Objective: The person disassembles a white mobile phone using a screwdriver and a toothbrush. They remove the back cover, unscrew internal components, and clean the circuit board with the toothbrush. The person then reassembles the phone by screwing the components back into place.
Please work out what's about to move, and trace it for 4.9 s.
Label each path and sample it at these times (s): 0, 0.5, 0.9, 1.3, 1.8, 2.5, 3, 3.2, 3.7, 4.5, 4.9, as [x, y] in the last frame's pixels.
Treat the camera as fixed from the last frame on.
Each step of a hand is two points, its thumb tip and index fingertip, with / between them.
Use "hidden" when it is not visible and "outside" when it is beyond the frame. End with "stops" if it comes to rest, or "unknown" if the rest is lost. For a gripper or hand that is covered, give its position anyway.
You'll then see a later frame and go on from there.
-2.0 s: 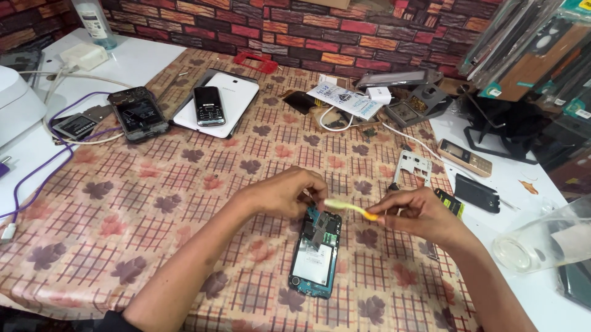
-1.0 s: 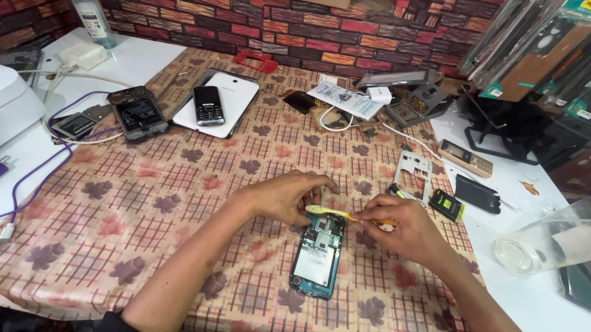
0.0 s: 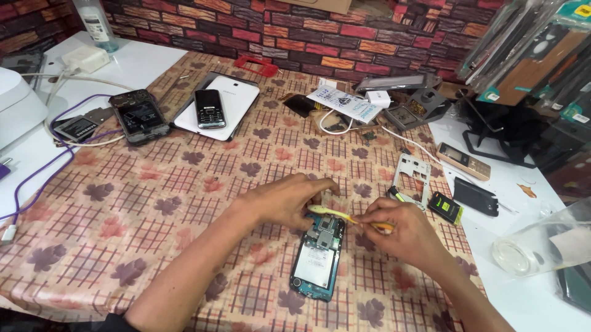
yellow and orange toothbrush: [351, 219] [350, 218] [352, 221] [358, 219] [358, 222] [372, 219] [375, 219] [374, 224] [373, 228] [380, 217] [380, 217]
left hand: [305, 228]/[332, 190] [299, 218]/[337, 191] [306, 226]/[333, 190] [310, 226]/[334, 190] [306, 233]/[336, 182] [307, 230]/[336, 190] [305, 225]/[332, 208] [307, 228]/[333, 211] [319, 241]/[332, 216] stops
right hand: [364, 230]/[356, 219] [366, 233]/[355, 222] [370, 232]/[359, 222] [372, 231]/[362, 223] [374, 233]/[363, 224] [387, 232]/[378, 225] [391, 228]/[379, 218] [389, 235]/[377, 225] [391, 236]/[378, 228] [395, 226]/[388, 217] [394, 226]/[386, 215]

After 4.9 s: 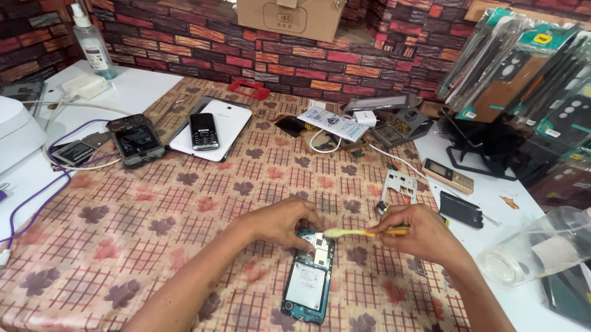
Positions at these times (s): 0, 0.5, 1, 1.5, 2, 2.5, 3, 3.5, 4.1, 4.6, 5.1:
yellow and orange toothbrush: [367, 232] [351, 233] [344, 234] [343, 240] [345, 235] [348, 237] [350, 236] [350, 236] [347, 235] [348, 242] [346, 234]
left hand: [309, 258]/[322, 234] [306, 256]/[324, 217] [306, 254]/[328, 216] [301, 249]/[328, 219] [303, 243]/[329, 216] [305, 242]/[331, 216] [305, 245]/[329, 211] [305, 241]/[326, 209] [301, 240]/[327, 201] stops
right hand: [380, 240]/[372, 230] [364, 242]/[355, 235] [357, 245]/[349, 236] [357, 250]/[349, 244] [362, 245]/[354, 238] [363, 249]/[353, 239] [366, 247]/[355, 236] [365, 246]/[354, 237] [361, 246]/[354, 238] [364, 253]/[355, 245] [361, 243]/[350, 235]

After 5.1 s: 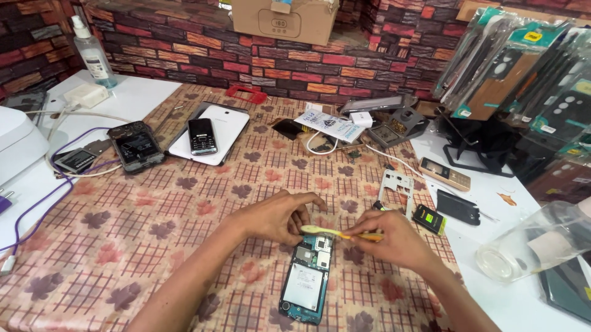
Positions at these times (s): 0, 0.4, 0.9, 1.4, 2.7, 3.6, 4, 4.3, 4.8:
yellow and orange toothbrush: [343, 234] [339, 239] [344, 241] [354, 231] [364, 231] [356, 240] [358, 241] [348, 251] [358, 255]
left hand: [296, 241]/[324, 206] [293, 243]/[322, 205] [294, 241]/[322, 205] [294, 247]/[312, 226] [301, 244]/[313, 232] stops
right hand: [357, 243]/[346, 235] [354, 248]/[341, 239] [359, 250]/[346, 240] [370, 240]/[357, 231] [381, 240]/[368, 228] [369, 247]/[360, 240] [371, 249]/[361, 240] [364, 257]/[356, 254] [372, 260]/[361, 254]

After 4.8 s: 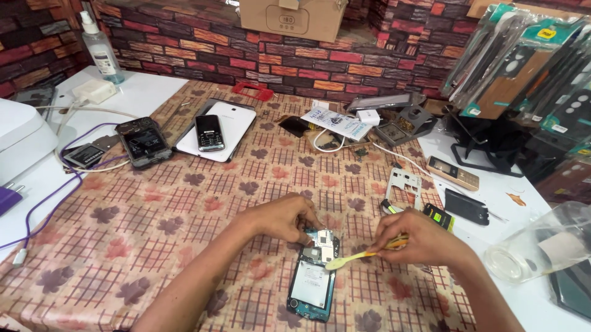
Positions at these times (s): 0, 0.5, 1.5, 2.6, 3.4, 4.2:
yellow and orange toothbrush: [367, 254] [366, 241] [352, 239] [347, 229] [364, 208] [356, 234]
opened smartphone body: [313, 279] [313, 279] [313, 279] [313, 279] [311, 264] [311, 264]
teal main circuit board: [320, 245] [320, 246] [321, 247] [323, 247] [325, 236] [300, 237]
teal L-shaped sub-board: [313, 312] [313, 312] [313, 312] [313, 312] [301, 291] [300, 291]
left hand: [308, 247]/[318, 232] [308, 248]/[317, 234] [307, 248]/[315, 233] [306, 249]/[310, 235] [311, 235]/[323, 226] [287, 255]/[321, 211]
right hand: [381, 258]/[369, 252] [375, 247]/[367, 242] [366, 245]/[354, 238] [364, 238]/[354, 227] [376, 221]/[366, 207] [369, 242]/[360, 233]

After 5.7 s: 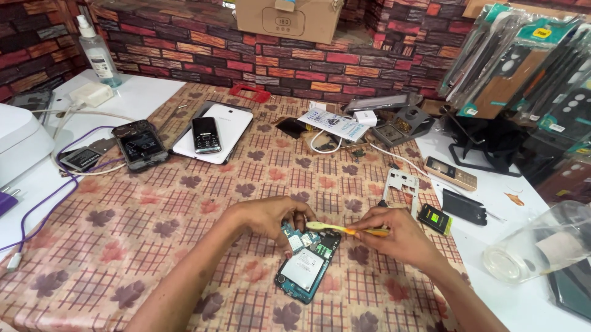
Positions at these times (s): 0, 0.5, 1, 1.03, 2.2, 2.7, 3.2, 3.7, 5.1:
yellow and orange toothbrush: [347, 230] [346, 227] [353, 234] [354, 235] [322, 238] [335, 233] [334, 242] [367, 210] [329, 260]
teal main circuit board: [297, 238] [298, 237] [297, 240] [297, 240] [297, 239] [297, 237] [296, 236] [290, 224] hidden
left hand: [284, 257]/[310, 226] [285, 257]/[307, 223] [284, 259]/[311, 226] [284, 258]/[312, 226] [282, 256]/[317, 227] [278, 241]/[317, 222] [277, 238]/[318, 222] [285, 224]/[291, 220] [304, 255]/[310, 212]
right hand: [359, 240]/[349, 231] [360, 238]/[349, 223] [366, 244]/[355, 235] [365, 244]/[354, 235] [338, 249]/[328, 240] [352, 245]/[343, 234] [347, 249]/[339, 241] [371, 220]/[363, 203] [344, 264]/[326, 250]

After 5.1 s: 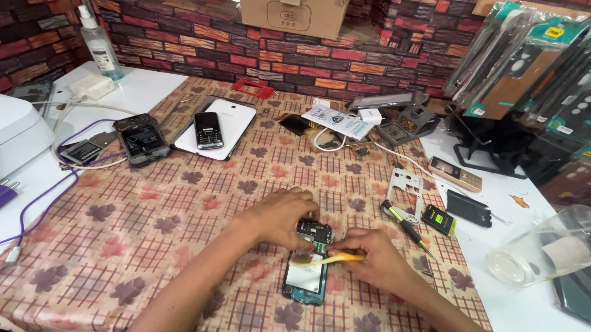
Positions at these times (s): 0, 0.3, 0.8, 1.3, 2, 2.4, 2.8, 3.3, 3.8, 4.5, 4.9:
yellow and orange toothbrush: [332, 259] [329, 256] [333, 237] [357, 221] [366, 235] [389, 279] [361, 267] [359, 264] [366, 264] [359, 267] [383, 251]
opened smartphone body: [307, 264] [306, 264] [315, 264] [312, 264] [287, 279] stops
teal L-shaped sub-board: [308, 297] [308, 297] [322, 296] [329, 278] [351, 290] [347, 292] [351, 292] [352, 291] stops
left hand: [307, 254]/[314, 210] [305, 256]/[310, 218] [313, 256]/[311, 220] [307, 258]/[306, 217] [322, 291]/[353, 248] [330, 287]/[350, 277] [325, 290]/[342, 277] [325, 289]/[342, 277] [322, 284]/[338, 281] [330, 290]/[346, 277] [332, 300]/[353, 271]
right hand: [348, 263]/[330, 249] [343, 265]/[329, 255] [336, 249]/[337, 254] [354, 251]/[352, 240] [373, 251]/[362, 241] [397, 273]/[380, 276] [364, 264]/[361, 257] [364, 262]/[366, 253] [369, 261]/[367, 256] [361, 263]/[361, 261] [387, 247]/[382, 239]

